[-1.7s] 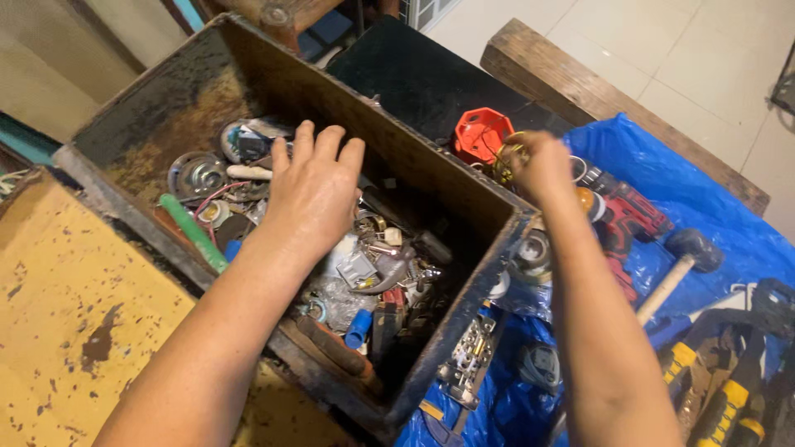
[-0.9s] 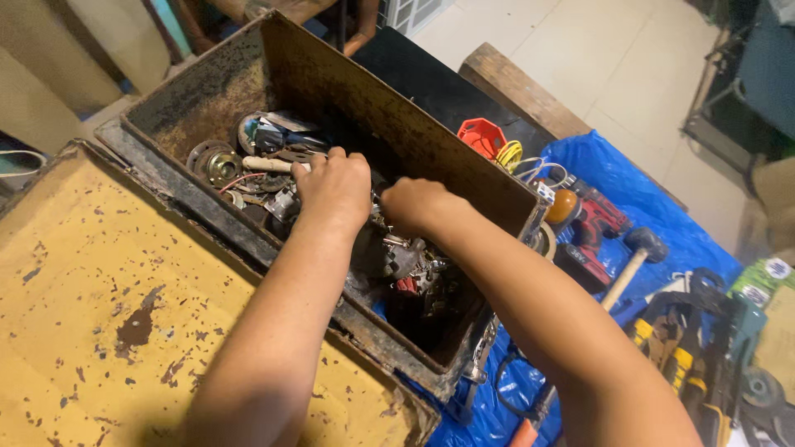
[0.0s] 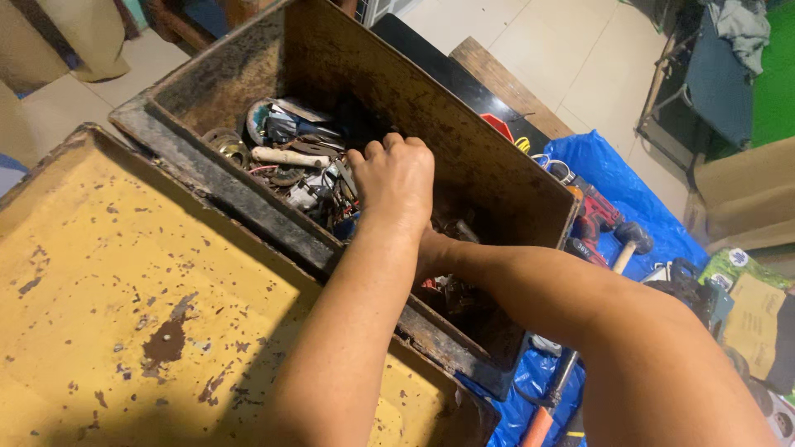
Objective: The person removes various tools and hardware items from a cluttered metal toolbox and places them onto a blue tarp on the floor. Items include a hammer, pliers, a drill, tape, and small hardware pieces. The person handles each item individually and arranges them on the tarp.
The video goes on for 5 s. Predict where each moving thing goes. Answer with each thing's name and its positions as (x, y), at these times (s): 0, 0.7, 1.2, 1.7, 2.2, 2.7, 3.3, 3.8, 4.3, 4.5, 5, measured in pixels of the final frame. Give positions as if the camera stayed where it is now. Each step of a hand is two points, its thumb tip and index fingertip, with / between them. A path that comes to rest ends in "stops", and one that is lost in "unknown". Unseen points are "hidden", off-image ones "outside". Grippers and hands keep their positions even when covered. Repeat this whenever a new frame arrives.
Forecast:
worn grey tape measure: hidden hidden (455, 170) (588, 224) (621, 378) (648, 373) (640, 372) hidden hidden hidden hidden
left hand: (409, 158)/(404, 153) (411, 156)/(411, 136) (458, 126)/(428, 141) (614, 184)/(537, 204) (636, 368)/(581, 350) (653, 384)/(640, 360) (632, 335)/(627, 318) (542, 214)/(554, 190) (426, 194)/(430, 164) (427, 186)/(424, 155) (427, 182)/(423, 162)
right hand: (404, 287)/(386, 257) (416, 249)/(410, 220) (446, 178)/(438, 188) (649, 226)/(586, 206) (586, 389)/(648, 357) (583, 389)/(589, 401) (611, 344)/(636, 340) (547, 217)/(567, 181) (439, 195)/(428, 180) (420, 202)/(417, 193) (403, 243)/(400, 200)

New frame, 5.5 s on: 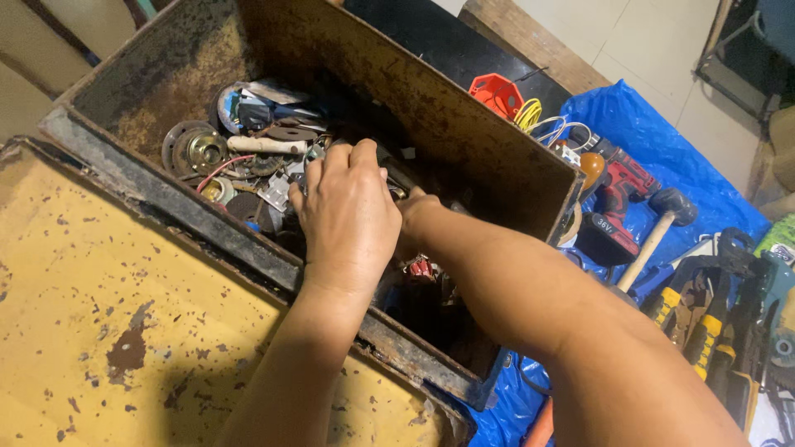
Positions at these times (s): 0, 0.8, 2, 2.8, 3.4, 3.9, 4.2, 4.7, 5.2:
grey metal bracket: hidden hidden (399, 135) (389, 108) (324, 76) (297, 72) (304, 58) (320, 60) (374, 99)
small shiny metal plate: hidden hidden hidden hidden hidden hidden hidden (359, 95) (401, 129)
left hand: (383, 173)/(371, 153) (398, 178)/(380, 167) (411, 120)/(391, 118) (378, 53)/(376, 66) (332, 25)/(321, 21) (297, 34)/(286, 29) (322, 50)/(313, 45) (338, 66)/(334, 53) (393, 106)/(384, 94)
right hand: (381, 247)/(384, 212) (375, 253)/(382, 229) (408, 173)/(409, 152) (411, 85)/(401, 56) (359, 33)/outside (289, 189)/(293, 175) (286, 164)/(292, 130) (383, 89)/(374, 58) (403, 136)/(404, 93)

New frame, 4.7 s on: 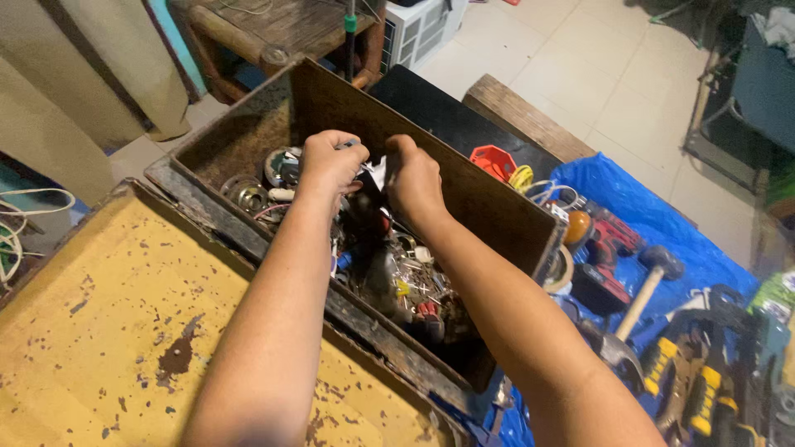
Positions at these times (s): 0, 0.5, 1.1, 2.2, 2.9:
grey metal bracket: (349, 148) (389, 176) (435, 222) (463, 231) (709, 400)
small shiny metal plate: (378, 173) (410, 199) (465, 240) hidden hidden
left hand: (363, 152)/(360, 143) (404, 181)/(397, 173) (454, 225)/(444, 212) (485, 235)/(470, 219) (741, 417)/(719, 399)
right hand: (396, 168)/(390, 147) (411, 204)/(413, 172) (469, 243)/(473, 214) (500, 258)/(521, 229) outside

